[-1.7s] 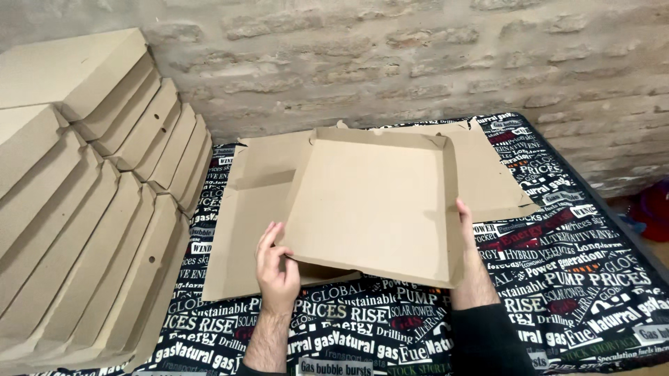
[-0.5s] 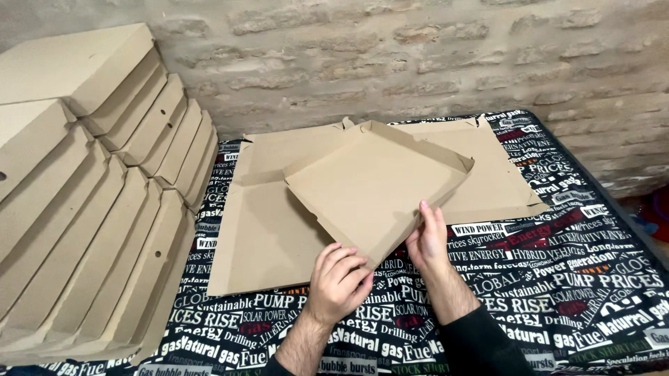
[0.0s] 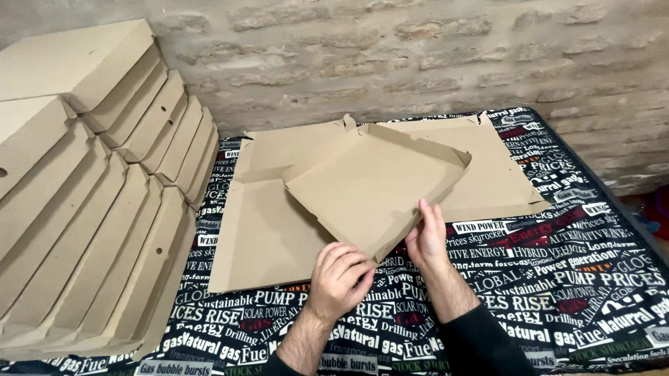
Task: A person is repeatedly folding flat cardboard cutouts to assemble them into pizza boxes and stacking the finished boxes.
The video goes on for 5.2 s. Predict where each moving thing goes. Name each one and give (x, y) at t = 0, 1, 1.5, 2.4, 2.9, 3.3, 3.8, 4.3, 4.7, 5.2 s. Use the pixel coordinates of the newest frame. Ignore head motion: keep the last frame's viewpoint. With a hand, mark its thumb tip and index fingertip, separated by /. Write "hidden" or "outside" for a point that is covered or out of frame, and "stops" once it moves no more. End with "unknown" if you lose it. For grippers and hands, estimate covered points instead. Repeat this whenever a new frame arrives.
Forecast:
cardboard pizza box lid: (376, 190) (371, 170) (389, 209) (390, 176) (387, 170) (412, 163) (458, 112) (365, 123) (290, 143) (260, 176)
left hand: (377, 269)/(373, 265) (332, 239)/(301, 222) (304, 239)/(295, 215) (360, 257)/(354, 249) (363, 258)/(364, 250) (300, 265)/(286, 244) (258, 287)/(208, 255) (256, 283)/(227, 255) (257, 284)/(228, 256) (257, 285)/(233, 256)
right hand: (422, 201)/(422, 199) (412, 213)/(418, 195) (495, 184)/(453, 175) (426, 200)/(419, 200) (419, 205)/(418, 205) (455, 195)/(447, 204) (477, 145)/(479, 137) (388, 145)/(394, 127) (338, 167)/(332, 141) (285, 183)/(287, 165)

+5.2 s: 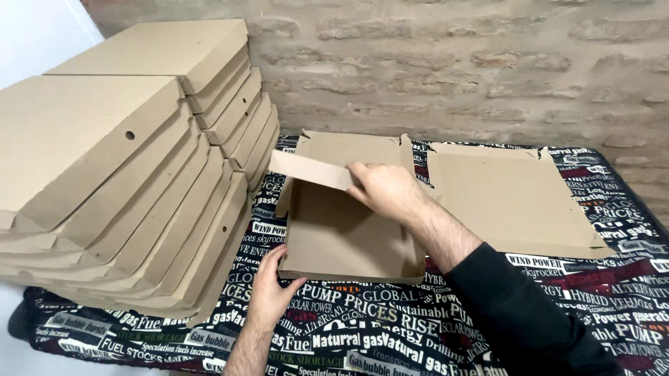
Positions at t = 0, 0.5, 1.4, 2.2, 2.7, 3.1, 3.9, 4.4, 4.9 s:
cardboard pizza box lid: (329, 175) (346, 213) (357, 218) (355, 218) (353, 215) (364, 200) (327, 117) (196, 41) (154, 40)
cardboard pizza box base: (350, 235) (323, 267) hidden hidden hidden hidden hidden hidden hidden
left hand: (303, 279)/(284, 247) (300, 271)/(259, 239) (293, 281)/(284, 243) (302, 276)/(282, 245) (287, 260)/(274, 246) (339, 251)/(330, 260) (344, 279)/(337, 279) (359, 284)/(347, 297) (363, 288)/(351, 301)
right hand: (353, 186)/(355, 169) (351, 260)/(341, 233) (430, 239)/(439, 225) (419, 262)/(418, 270) (423, 256)/(420, 239) (438, 252)/(440, 230) (410, 170)/(402, 173) (271, 57)/(272, 66) (209, 65)/(238, 37)

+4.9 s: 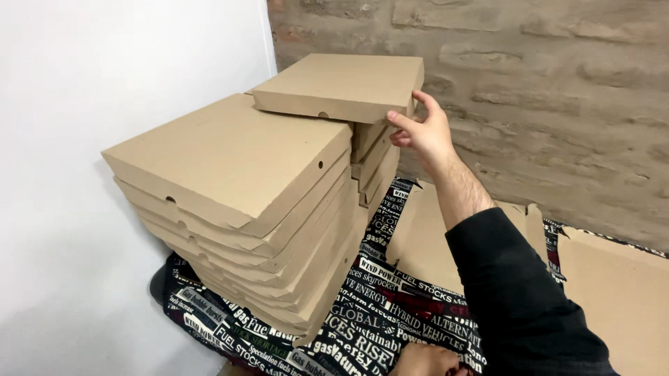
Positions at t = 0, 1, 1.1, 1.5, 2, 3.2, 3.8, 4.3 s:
cardboard pizza box lid: (343, 84) (328, 76) stops
cardboard pizza box base: (434, 238) (434, 238) (434, 238) (434, 238) (471, 242) (571, 311) (583, 316) (583, 315)
left hand: (467, 371)/outside (452, 368)/(437, 368) (457, 370)/(441, 369) (474, 319)/(473, 300) (481, 306)/(482, 290) (493, 350)/(481, 331) (500, 348)/(502, 340) (503, 352)/(497, 328)
right hand: (388, 115)/(413, 92) (455, 246)/(455, 232) (491, 290)/(488, 275) (548, 358)/(543, 349) (547, 361)/(543, 353) (550, 347)/(549, 329) (546, 349)/(547, 336) (540, 349)/(539, 335)

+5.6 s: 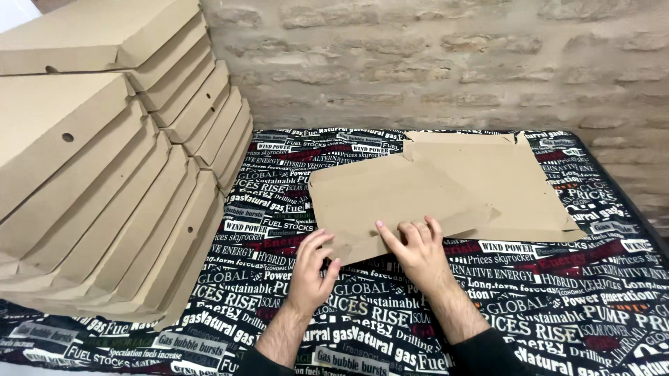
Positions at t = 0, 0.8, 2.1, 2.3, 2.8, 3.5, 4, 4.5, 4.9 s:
left hand: (343, 261)/(339, 248) (337, 255)/(334, 249) (342, 259)/(338, 234) (331, 251)/(324, 247) (323, 256)/(323, 254) (333, 255)/(333, 245) (309, 246)/(302, 240) (310, 243)/(276, 218) (339, 259)/(330, 256)
right hand: (398, 237)/(382, 228) (394, 241)/(380, 234) (397, 237)/(381, 230) (398, 236)/(386, 228) (402, 234)/(388, 224) (398, 241)/(378, 233) (445, 224)/(493, 193) (415, 232)/(403, 225) (403, 236)/(383, 225)

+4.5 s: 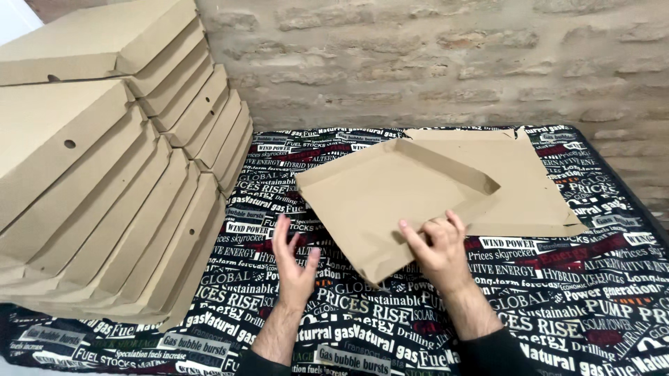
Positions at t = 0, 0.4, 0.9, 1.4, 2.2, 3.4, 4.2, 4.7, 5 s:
cardboard pizza box base: (392, 204) (392, 203) (396, 200) (365, 201) (335, 195) (288, 183) stops
cardboard pizza box lid: (507, 180) (507, 180) (507, 180) (507, 180) (484, 180) (511, 208) (498, 203) (412, 207) (378, 209)
left hand: (310, 243)/(275, 219) (339, 259)/(330, 256) (342, 259)/(342, 251) (309, 256)/(302, 240) (321, 244)/(318, 231) (426, 237)/(432, 235) (418, 232)/(411, 225) (316, 228)/(309, 222) (287, 231)/(284, 219)
right hand: (414, 230)/(402, 223) (403, 234)/(382, 224) (394, 239)/(377, 234) (386, 250)/(389, 223) (473, 235)/(473, 224) (477, 241)/(483, 239) (451, 265)/(456, 263) (473, 229)/(516, 194) (436, 219)/(433, 206)

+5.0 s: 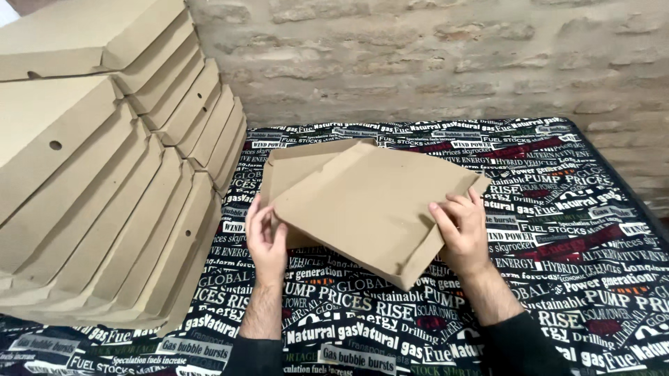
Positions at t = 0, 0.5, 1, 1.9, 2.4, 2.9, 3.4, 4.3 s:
cardboard pizza box lid: (378, 207) (388, 191) (388, 193) (387, 189) (382, 207) (375, 207) (400, 184) (402, 192)
left hand: (283, 229)/(279, 217) (328, 251)/(326, 243) (325, 249)/(323, 245) (314, 243)/(307, 240) (294, 238)/(261, 215) (340, 288)/(334, 270) (333, 276)/(328, 263) (335, 246)/(334, 240)
right hand: (433, 214)/(430, 201) (402, 222)/(387, 211) (397, 223)/(388, 212) (448, 208)/(497, 185) (430, 213)/(430, 205) (390, 230)/(380, 228) (384, 240)/(390, 233) (406, 224)/(385, 222)

